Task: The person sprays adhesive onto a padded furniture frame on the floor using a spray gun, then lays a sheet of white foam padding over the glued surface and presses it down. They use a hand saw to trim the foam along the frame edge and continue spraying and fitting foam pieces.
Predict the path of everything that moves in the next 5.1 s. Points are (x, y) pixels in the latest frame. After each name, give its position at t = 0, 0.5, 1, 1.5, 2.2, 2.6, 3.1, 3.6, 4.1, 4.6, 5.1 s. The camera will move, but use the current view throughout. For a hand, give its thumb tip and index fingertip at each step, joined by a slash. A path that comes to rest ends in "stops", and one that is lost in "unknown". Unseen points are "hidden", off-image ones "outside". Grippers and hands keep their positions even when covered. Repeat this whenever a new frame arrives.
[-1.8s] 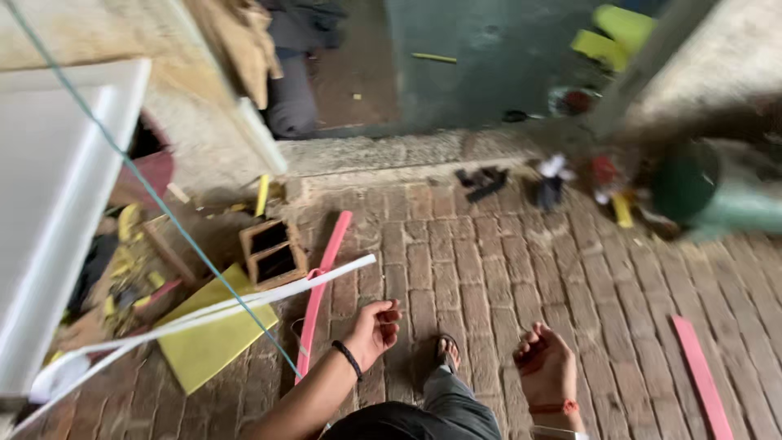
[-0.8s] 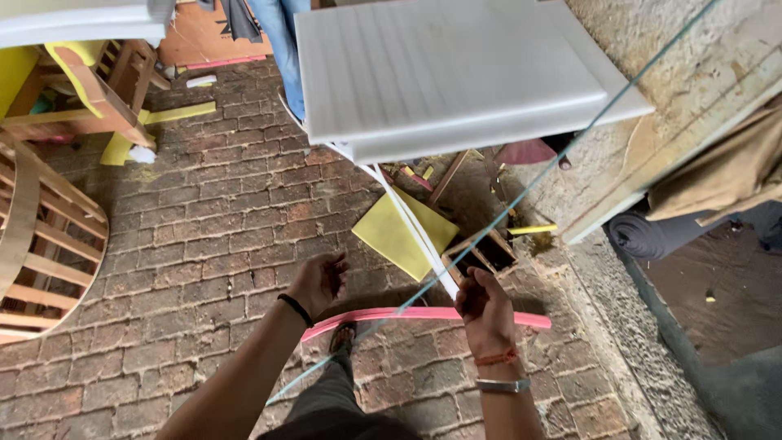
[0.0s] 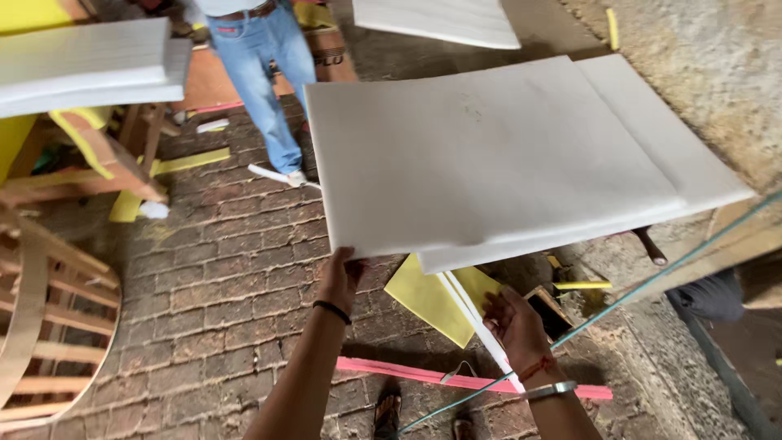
smooth white foam sheet: (483, 159) (321, 233) (396, 190) (522, 149) (453, 172) hidden hidden hidden hidden hidden hidden
ribbed white foam sheet: (434, 18) (434, 18) (434, 18) (434, 18) (262, 94) outside hidden hidden hidden hidden hidden
left hand: (349, 248)/(354, 248) (289, 396)/(274, 380) (394, 357)/(363, 321) (396, 246)/(373, 241) (287, 332)/(285, 323) outside outside unknown
right hand: (510, 291)/(500, 292) (397, 284)/(396, 294) (442, 273)/(432, 262) (448, 219)/(438, 231) (268, 218)/(262, 220) outside outside unknown

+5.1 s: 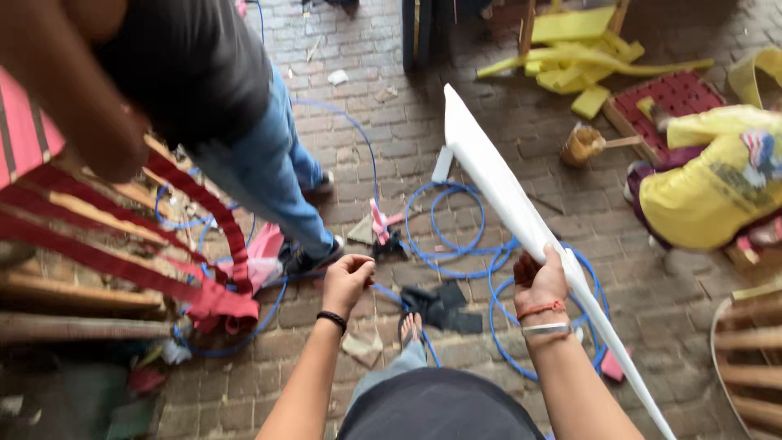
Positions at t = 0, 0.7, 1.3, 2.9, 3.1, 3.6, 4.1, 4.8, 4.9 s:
ribbed white foam sheet: (544, 244) outside outside outside outside outside outside stops
left hand: (371, 263)/(372, 262) (411, 24)/(396, 41) outside outside outside outside outside outside outside
right hand: (551, 246)/(543, 249) (435, 45)/(426, 54) outside outside outside outside outside outside outside

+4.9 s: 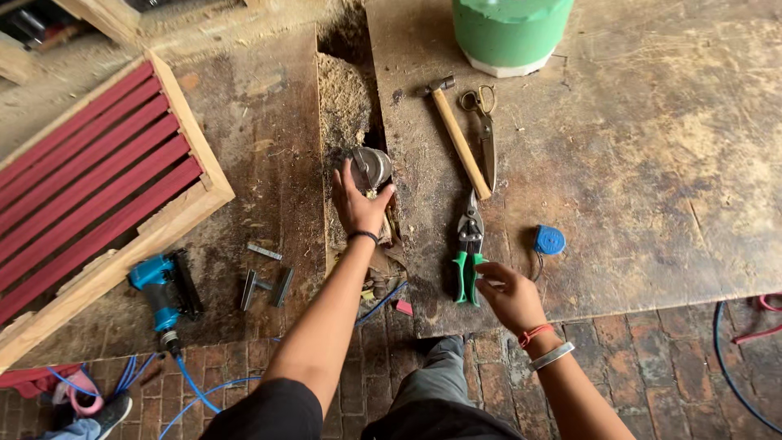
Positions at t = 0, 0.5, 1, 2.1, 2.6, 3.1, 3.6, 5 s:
metal spray gun with blue hose: (370, 171) (353, 156) (672, 381) outside outside outside outside outside
left hand: (394, 189)/(347, 162) (375, 179)/(331, 119) (639, 404)/(727, 289) outside outside outside outside outside
right hand: (480, 283)/(480, 269) (457, 300)/(457, 284) (523, 351)/(577, 347) outside outside outside outside outside

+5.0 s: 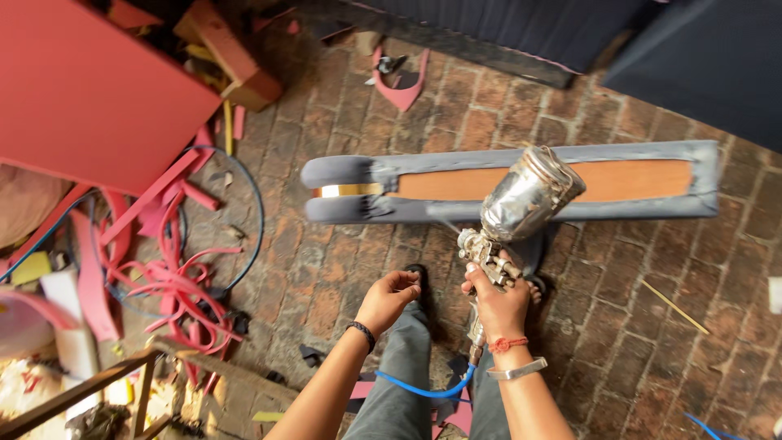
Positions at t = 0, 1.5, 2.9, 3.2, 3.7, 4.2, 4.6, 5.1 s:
metal spray gun with blue hose: (517, 210) outside (514, 160) (693, 196) outside (559, 223) (434, 191) (439, 153)
left hand: (416, 288)/(417, 278) (433, 268)/(433, 260) (376, 292)/(378, 283) (402, 291)/(404, 282) (459, 300)/(460, 291) (419, 295)/(420, 286) (367, 297)/(368, 289) (353, 297)/(355, 289)
right hand: (471, 267)/(475, 261) (664, 263)/(684, 258) (464, 229)/(474, 212) (598, 243)/(614, 234) (702, 304)/(725, 302) (497, 271)/(506, 261) (402, 250)/(420, 232) (405, 215)/(417, 200)

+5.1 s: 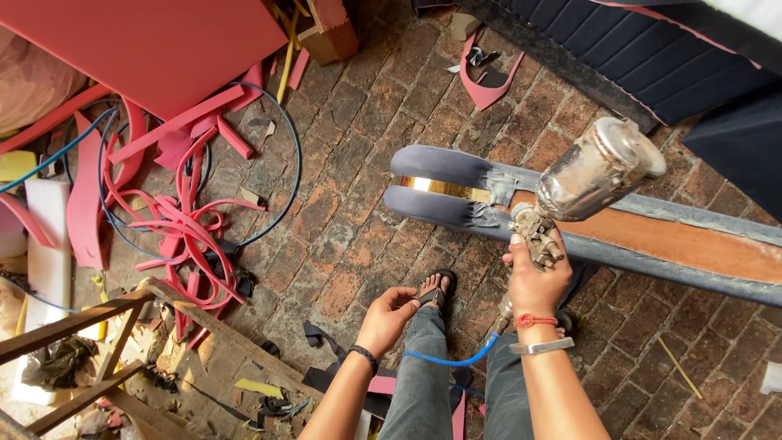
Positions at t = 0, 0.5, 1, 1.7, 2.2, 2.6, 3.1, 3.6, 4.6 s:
metal spray gun with blue hose: (580, 183) outside outside outside outside (714, 255) (456, 202) outside outside
left hand: (417, 303)/(415, 294) (453, 308)/(452, 299) (499, 313)/(496, 302) (527, 332)/(523, 322) (493, 320)/(491, 310) (468, 310)/(467, 300) (462, 320)/(442, 282) outside outside
right hand: (517, 238)/(532, 225) (685, 323)/(708, 322) (728, 356)/(742, 358) (755, 376)/(770, 375) (722, 351)/(735, 349) (623, 296)/(636, 286) (442, 279)/(444, 243) outside outside

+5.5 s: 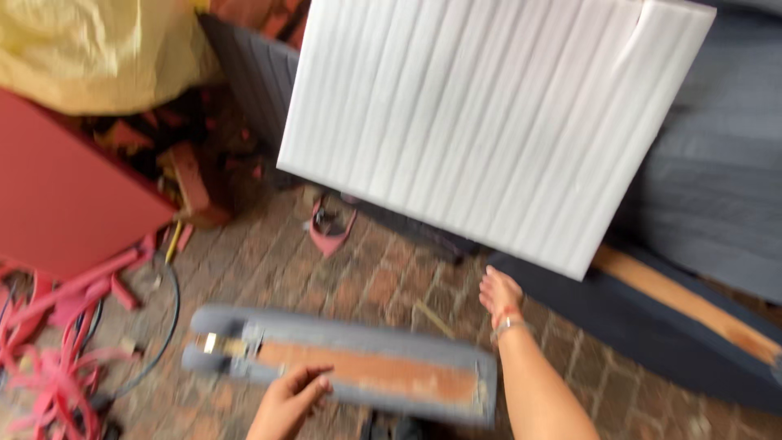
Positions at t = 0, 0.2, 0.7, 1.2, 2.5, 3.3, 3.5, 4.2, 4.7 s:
ribbed white foam sheet: (489, 116) (489, 116) (471, 152) (606, 377) outside (332, 385) (333, 388) (321, 377) (332, 378)
left hand: (324, 381)/(329, 369) (353, 346)/(356, 336) (354, 315)/(348, 267) (417, 412)/(450, 373) (265, 425)/(249, 391) (257, 367)/(257, 376) (250, 367)/(249, 380) (252, 366)/(254, 331) (281, 342)/(268, 315)
right hand: (487, 268)/(489, 270) (494, 243)/(503, 254) (524, 254)/(517, 248) outside outside (361, 346)/(385, 342) (351, 337)/(376, 333) (345, 340)/(367, 339) (335, 335)/(357, 335)

